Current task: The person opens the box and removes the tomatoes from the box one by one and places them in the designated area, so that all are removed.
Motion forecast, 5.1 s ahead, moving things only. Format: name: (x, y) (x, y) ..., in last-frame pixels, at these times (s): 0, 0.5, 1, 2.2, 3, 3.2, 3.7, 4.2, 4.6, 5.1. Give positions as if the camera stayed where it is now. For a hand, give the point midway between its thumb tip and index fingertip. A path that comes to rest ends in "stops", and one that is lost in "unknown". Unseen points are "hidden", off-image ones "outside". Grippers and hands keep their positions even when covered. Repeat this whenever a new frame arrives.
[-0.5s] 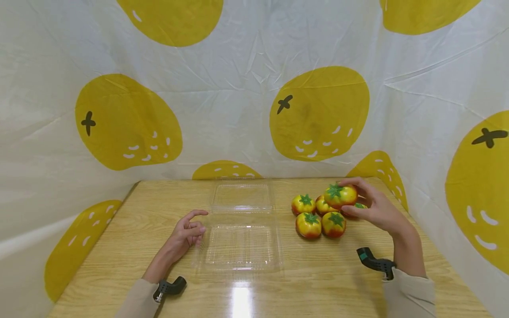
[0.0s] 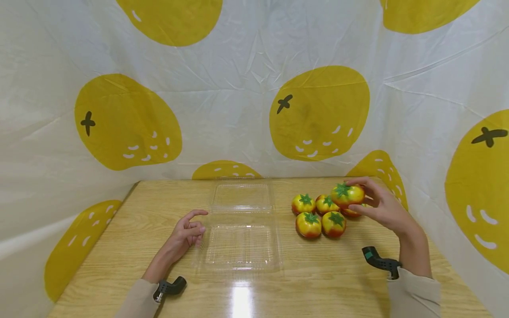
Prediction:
yellow-red tomato with green top: (348, 195) (351, 196) (354, 197) (363, 200) (368, 205) (369, 208) (368, 213) (367, 218) (365, 221) (363, 223)
right hand: (355, 196) (359, 196) (361, 197) (369, 198) (374, 203) (375, 205) (376, 211) (376, 216) (373, 219) (372, 221)

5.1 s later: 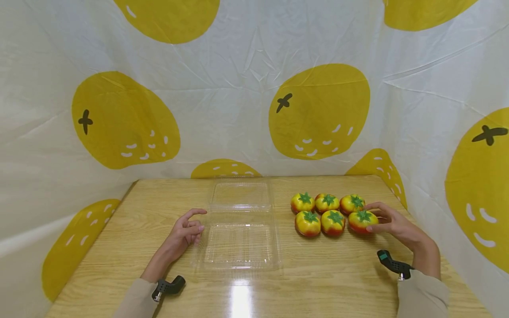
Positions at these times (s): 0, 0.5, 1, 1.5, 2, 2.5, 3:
right hand: (372, 219) (371, 221) (371, 221) (371, 222) (378, 212) (378, 203) (360, 198)

